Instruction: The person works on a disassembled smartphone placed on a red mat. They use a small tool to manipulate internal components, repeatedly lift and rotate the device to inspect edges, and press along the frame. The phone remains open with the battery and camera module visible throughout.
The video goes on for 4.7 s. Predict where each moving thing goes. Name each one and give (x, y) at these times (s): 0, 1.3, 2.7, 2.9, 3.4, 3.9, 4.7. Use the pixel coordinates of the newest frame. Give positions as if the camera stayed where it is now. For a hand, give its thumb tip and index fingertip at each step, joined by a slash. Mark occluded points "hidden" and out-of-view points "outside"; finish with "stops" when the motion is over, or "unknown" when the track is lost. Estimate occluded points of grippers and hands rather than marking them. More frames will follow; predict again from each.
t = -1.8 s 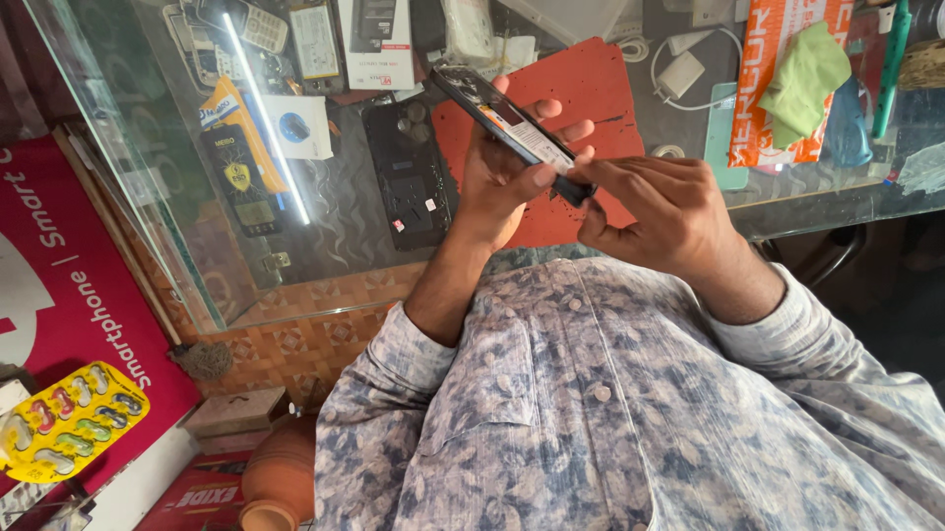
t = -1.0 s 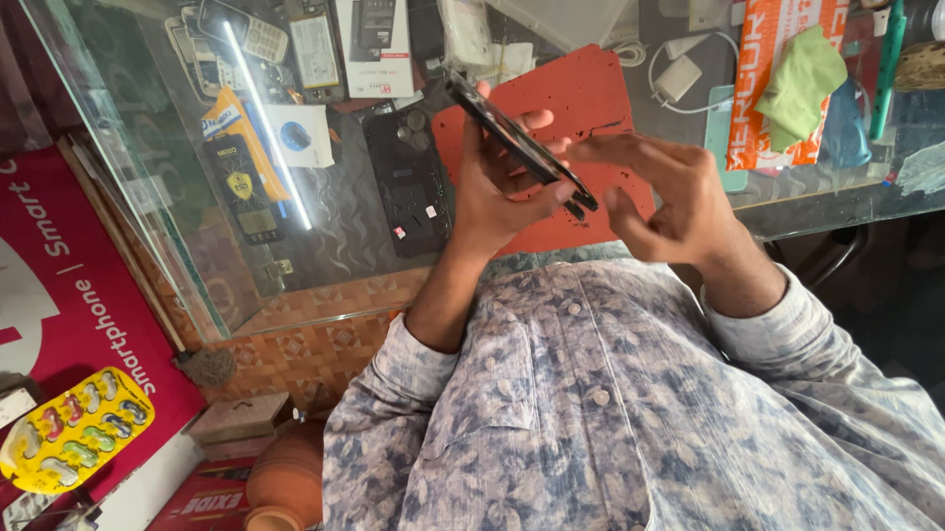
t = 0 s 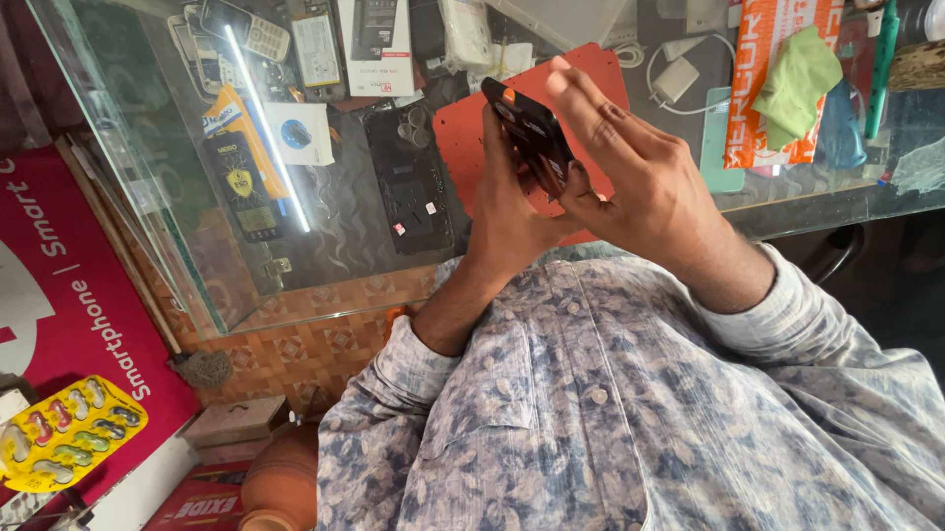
opened black smartphone with exposed white battery: (529, 136) (586, 162) (541, 157) (506, 155) stops
left hand: (593, 194)/(494, 100) (576, 189)/(541, 109) (584, 220)/(504, 87) (536, 221)/(494, 76) (410, 157)/(497, 78) (432, 145)/(512, 101) (524, 156)/(530, 113)
right hand: (582, 166)/(567, 85) (644, 190)/(616, 148) (593, 108)/(587, 68) (563, 207)/(600, 107) (534, 269)/(561, 151) (560, 221)/(549, 190) (607, 227)/(583, 215)

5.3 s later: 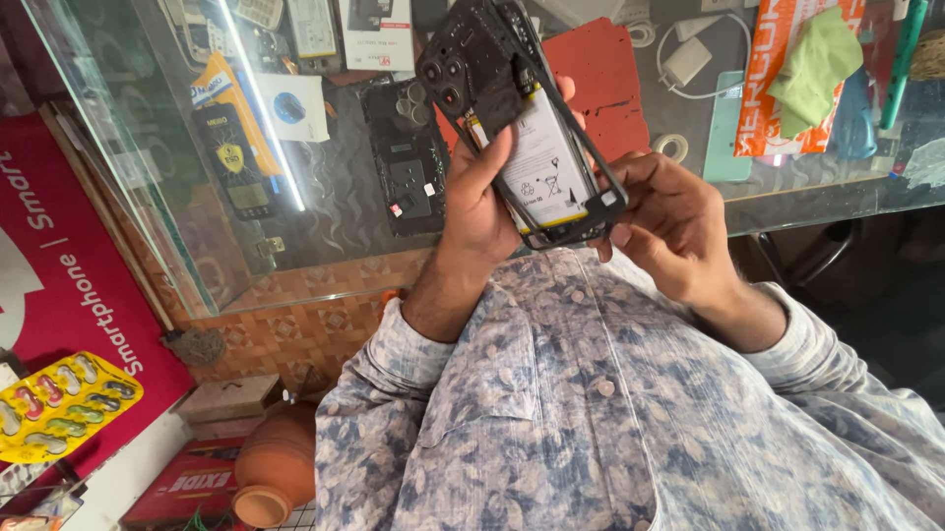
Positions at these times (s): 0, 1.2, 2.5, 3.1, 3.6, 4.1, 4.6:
opened black smartphone with exposed white battery: (521, 130) (540, 145) (558, 144) stops
left hand: (502, 129)/(539, 96) (473, 189)/(510, 184) (546, 210)/(521, 132) (538, 205)/(515, 138) (537, 205)/(516, 140) (539, 206)/(517, 136) (532, 205)/(537, 118)
right hand: (617, 228)/(607, 186) (596, 198)/(579, 96) (558, 87)/(568, 76) (543, 106)/(554, 89) (544, 103)/(554, 91) (533, 107)/(547, 86) (555, 112)/(566, 86)

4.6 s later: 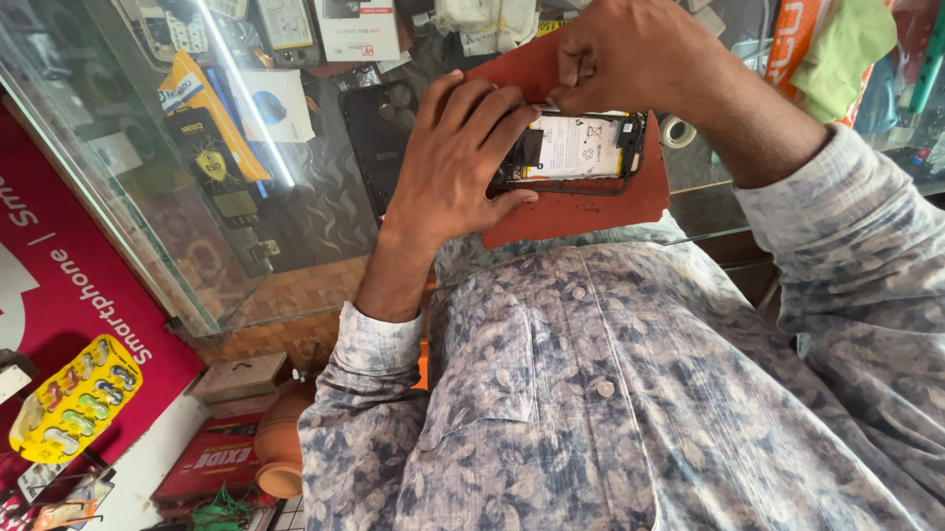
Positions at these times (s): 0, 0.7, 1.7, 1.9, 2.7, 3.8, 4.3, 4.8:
left hand: (527, 205)/(530, 113) (532, 200)/(542, 110) (535, 202)/(543, 111) (535, 201)/(544, 108) (580, 154)/(540, 100) (618, 82)/(599, 82) (621, 85)/(603, 77) (617, 85)/(612, 73)
right hand: (550, 105)/(562, 75) (576, 95)/(596, 72) (641, 105)/(663, 86) (644, 102)/(664, 90) (650, 110)/(654, 99) (642, 131)/(638, 107) (640, 133)/(635, 102) (649, 125)/(641, 105)

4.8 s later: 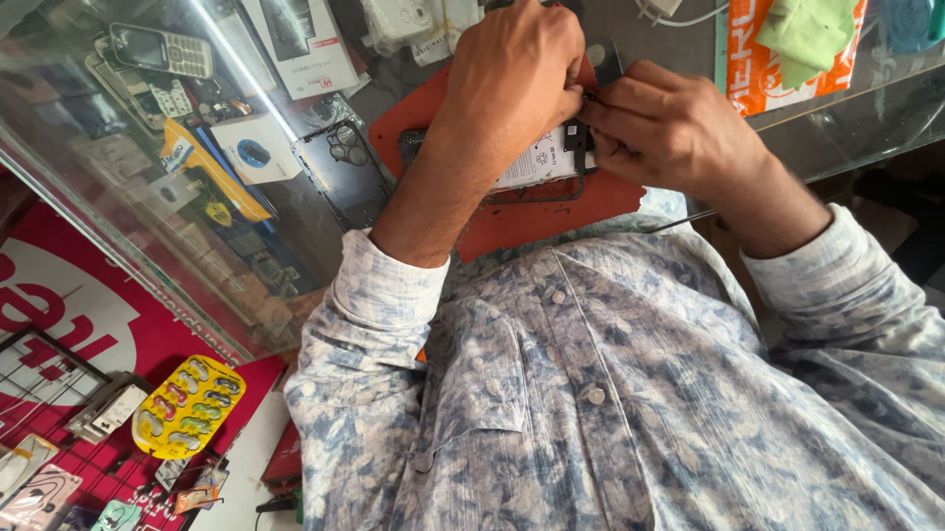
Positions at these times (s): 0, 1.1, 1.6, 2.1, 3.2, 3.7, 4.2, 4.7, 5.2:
opened black smartphone with exposed white battery: (520, 164) (555, 159) (554, 157) (498, 165) (536, 166) (501, 176) stops
left hand: (568, 82)/(558, 73) (574, 84)/(550, 90) (566, 79)/(551, 83) (461, 154)/(443, 117) (530, 167)/(510, 122) (477, 130)/(473, 115) (487, 122)/(470, 108) (516, 112)/(495, 103) (487, 118)/(496, 95)
right hand: (606, 124)/(588, 108) (581, 103)/(604, 87) (573, 101)/(598, 83) (632, 78)/(623, 72) (600, 123)/(576, 113) (592, 130)/(575, 124) (592, 130)/(570, 124) stops

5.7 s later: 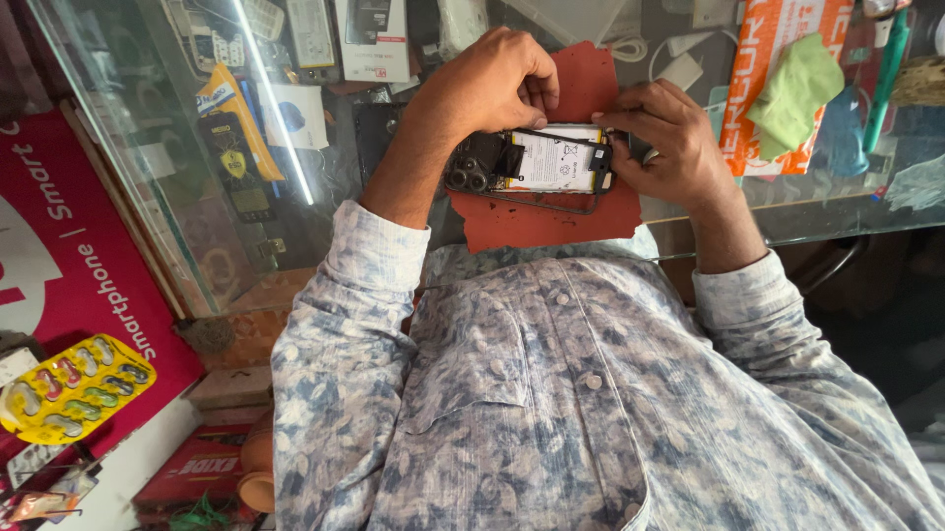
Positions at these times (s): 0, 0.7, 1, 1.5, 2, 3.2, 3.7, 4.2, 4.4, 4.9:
left hand: (542, 119)/(546, 102) (520, 103)/(534, 91) (526, 99)/(535, 85) (518, 102)/(522, 86) (515, 104)/(521, 88) (540, 104)/(533, 84) stops
right hand: (609, 138)/(591, 112) (567, 119)/(566, 107) (557, 118)/(561, 105) (569, 123)/(570, 112) (572, 117)/(576, 106) (593, 114)/(573, 100) (564, 111)/(573, 96) (569, 117)/(577, 98) (567, 116)/(576, 100) (583, 108)/(582, 96)

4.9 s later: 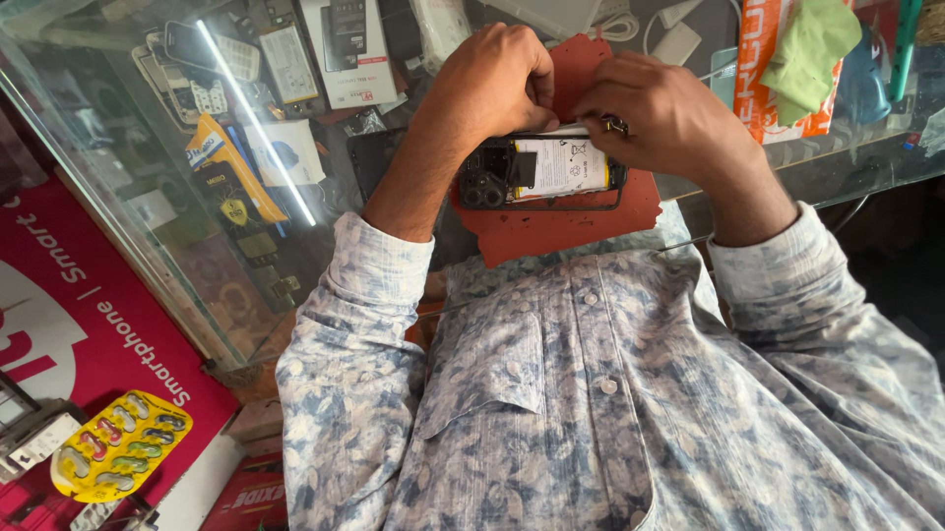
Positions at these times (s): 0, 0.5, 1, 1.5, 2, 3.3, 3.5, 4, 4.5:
left hand: (547, 120)/(538, 101) (557, 119)/(544, 100) (574, 117)/(559, 97) (576, 121)/(563, 100) (576, 124)/(566, 101) (574, 120)/(565, 93) (586, 126)/(579, 68) (591, 131)/(587, 67) (589, 114)/(580, 95)
right hand: (592, 124)/(590, 112) (614, 222)/(627, 112) (607, 210)/(617, 106) (595, 213)/(607, 117) (620, 126)/(618, 111) (619, 120)/(628, 116) (619, 125)/(626, 119) (623, 127)/(634, 127) (617, 121)/(633, 122)

